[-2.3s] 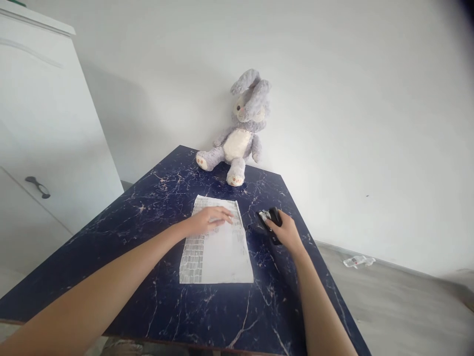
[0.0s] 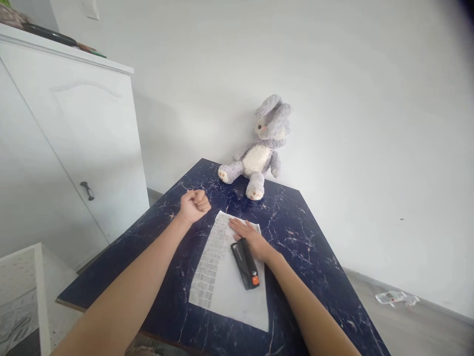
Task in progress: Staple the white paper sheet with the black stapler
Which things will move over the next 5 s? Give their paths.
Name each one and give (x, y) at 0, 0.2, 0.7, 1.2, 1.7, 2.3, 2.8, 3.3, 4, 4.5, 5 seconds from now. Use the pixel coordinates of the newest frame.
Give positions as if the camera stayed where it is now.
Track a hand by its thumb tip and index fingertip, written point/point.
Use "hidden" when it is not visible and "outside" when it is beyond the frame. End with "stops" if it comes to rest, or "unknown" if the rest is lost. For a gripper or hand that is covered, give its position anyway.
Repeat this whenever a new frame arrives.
black stapler: (245, 263) (245, 263) (254, 250) (256, 253) (258, 240) (260, 235) (254, 247) (256, 249) (256, 249) (254, 245) (253, 245)
white paper sheet: (231, 270) (243, 268) stops
small strip of staples: hidden hidden (212, 198) (212, 198) (212, 198) (212, 198) (212, 198) hidden hidden hidden (235, 214)
left hand: (201, 190)/(194, 201) (230, 209)/(233, 213) (238, 227)/(244, 226) (236, 221)/(245, 224) (240, 209)/(244, 211) (236, 205)/(236, 205) (253, 225)/(257, 217) (233, 210)/(234, 207) (216, 200)/(217, 200) (235, 204)/(234, 208) (243, 217)/(241, 216)
right hand: (235, 235)/(226, 224) (251, 226)/(245, 225) (256, 248)/(255, 248) (276, 264)/(260, 253) (262, 246)/(254, 233) (262, 241)/(259, 234) (259, 241)/(259, 227) (283, 231)/(276, 227) (269, 235)/(264, 226) (256, 251)/(252, 240) (255, 251)/(253, 243)

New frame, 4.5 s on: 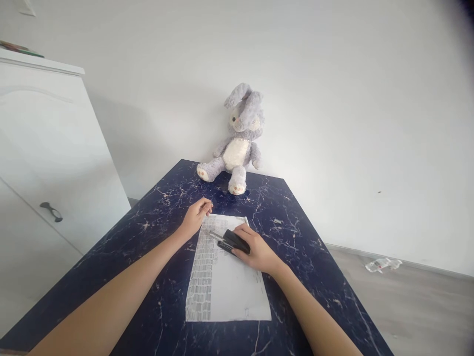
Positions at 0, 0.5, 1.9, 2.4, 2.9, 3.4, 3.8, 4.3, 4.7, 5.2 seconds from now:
black stapler: (235, 243) (234, 243) (239, 238) (241, 238) (236, 246) (233, 250) (295, 270) stops
white paper sheet: (227, 268) (227, 268) (227, 268) (227, 268) (227, 268) (227, 268) (288, 288) (253, 272) (184, 264) (207, 266)
left hand: (211, 203)/(212, 208) (221, 216)/(220, 215) (225, 238)/(228, 230) (224, 237)/(228, 234) (226, 254)/(232, 235) (216, 210)/(217, 213) (213, 205)/(210, 214) (176, 193)/(168, 206) (160, 193)/(158, 207) (181, 205)/(172, 212)
right hand: (236, 250)/(231, 239) (236, 249)/(233, 242) (242, 242)/(237, 232) (243, 241)/(239, 231) (236, 249)/(232, 239) (237, 257)/(234, 247) (306, 248)/(296, 239) (241, 225)/(241, 214) (183, 215)/(184, 204) (213, 231)/(200, 223)

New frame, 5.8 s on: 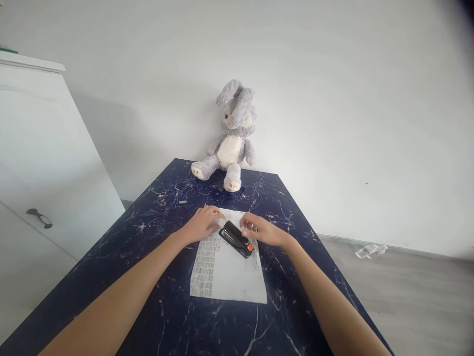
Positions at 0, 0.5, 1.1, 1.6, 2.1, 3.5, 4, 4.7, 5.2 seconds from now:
black stapler: (236, 239) (238, 231) (235, 235) (233, 226) (233, 221) (234, 221) (239, 229) (238, 229) (234, 227)
small strip of staples: (182, 202) (182, 202) (182, 202) (182, 202) (182, 202) (182, 202) hidden hidden (208, 206)
left hand: (220, 224)/(223, 222) (217, 226)/(221, 223) (211, 204)/(219, 210) (213, 205)/(217, 206) (220, 215)/(221, 214) (231, 234)/(224, 227) (191, 203)/(193, 198) (194, 200)/(198, 199) (208, 203)/(209, 207)
right hand: (240, 233)/(240, 229) (242, 237)/(243, 234) (250, 243)/(241, 234) (242, 232)/(228, 222) (244, 228)/(231, 217) (233, 238)/(222, 232) (271, 217)/(268, 216) (245, 224)/(242, 219) (236, 234)/(234, 228)

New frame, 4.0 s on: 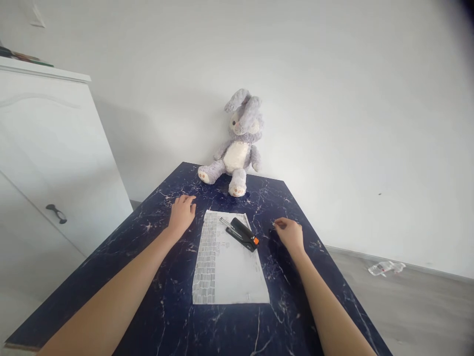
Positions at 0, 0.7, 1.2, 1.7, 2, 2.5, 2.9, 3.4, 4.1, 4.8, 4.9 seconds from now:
small strip of staples: hidden hidden (212, 209) (209, 204) (203, 204) hidden hidden hidden hidden hidden hidden
left hand: (196, 205)/(199, 201) (199, 202)/(203, 201) (212, 206)/(213, 210) (209, 206)/(213, 201) (204, 206)/(207, 201) (216, 222)/(220, 222) (221, 226)/(226, 226) (221, 226)/(225, 228) (218, 213)/(221, 210) (225, 227)/(225, 227) (225, 226)/(225, 226)
right hand: (276, 224)/(273, 223) (248, 229)/(246, 224) (239, 239)/(238, 232) stops

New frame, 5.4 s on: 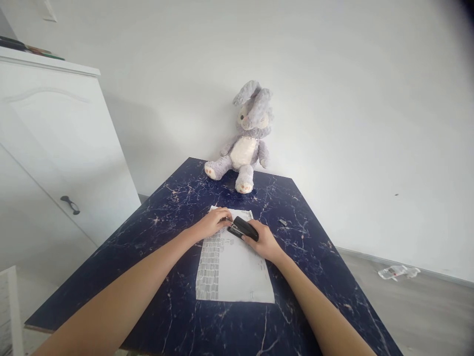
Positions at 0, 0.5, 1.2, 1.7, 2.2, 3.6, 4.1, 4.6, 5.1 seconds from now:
black stapler: (244, 230) (243, 230) (243, 244) (238, 237) (234, 249) (279, 275) (257, 261) stops
white paper sheet: (235, 257) (235, 257) (235, 257) (235, 257) (242, 262) (284, 289) (254, 273) (204, 260) (251, 269)
small strip of staples: (282, 222) (282, 222) (282, 222) (282, 222) (282, 222) (282, 222) (257, 216) (232, 209) (207, 202)
left hand: (232, 223)/(232, 223) (232, 225)/(233, 225) (236, 249)/(241, 232) (222, 209)/(230, 210) (220, 214)/(223, 208) (221, 212)/(226, 211) (197, 191)/(199, 195) (173, 186)/(172, 194) (205, 203)/(210, 201)
right hand: (246, 236)/(246, 230) (245, 236)/(245, 230) (241, 249)/(241, 241) (236, 244)/(238, 236) (236, 254)/(244, 251) (285, 262)/(280, 259) (242, 222)/(249, 210) (195, 217)/(189, 208) (241, 235)/(232, 224)

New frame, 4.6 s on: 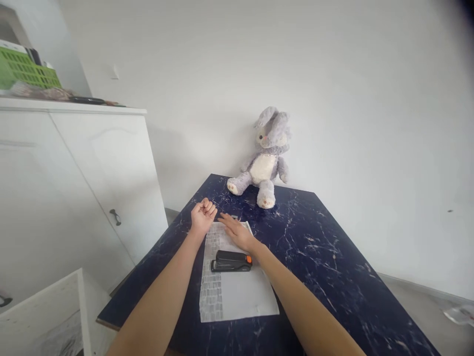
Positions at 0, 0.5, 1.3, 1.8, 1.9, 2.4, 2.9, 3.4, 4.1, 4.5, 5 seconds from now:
black stapler: (232, 262) (232, 262) (272, 264) (268, 260) (268, 261) (267, 260) (267, 261) (269, 258) (306, 257) stops
white paper sheet: (235, 272) (282, 286) (281, 279) (281, 279) (281, 279) (281, 279) (281, 279) (281, 279) (272, 270) (269, 267) (268, 266)
small strip of staples: (260, 223) (236, 216) hidden hidden hidden hidden hidden hidden (231, 219) stops
left hand: (206, 201)/(205, 208) (233, 217)/(236, 215) (231, 217)/(236, 220) (230, 216)/(232, 217) (230, 216)/(232, 218) (233, 218)/(231, 218) (231, 218)/(231, 218) (242, 219)/(244, 217) (283, 275)/(295, 267) (281, 275)/(293, 265) (278, 271)/(291, 263)
right hand: (225, 230)/(218, 221) (268, 249)/(258, 238) (272, 270)/(273, 266) (269, 267)/(263, 252) (269, 267)/(263, 251) (271, 268)/(262, 250) (271, 267)/(262, 251) (271, 260)/(274, 256) (310, 267)/(310, 264) (308, 262)/(309, 261) (306, 263)/(308, 262)

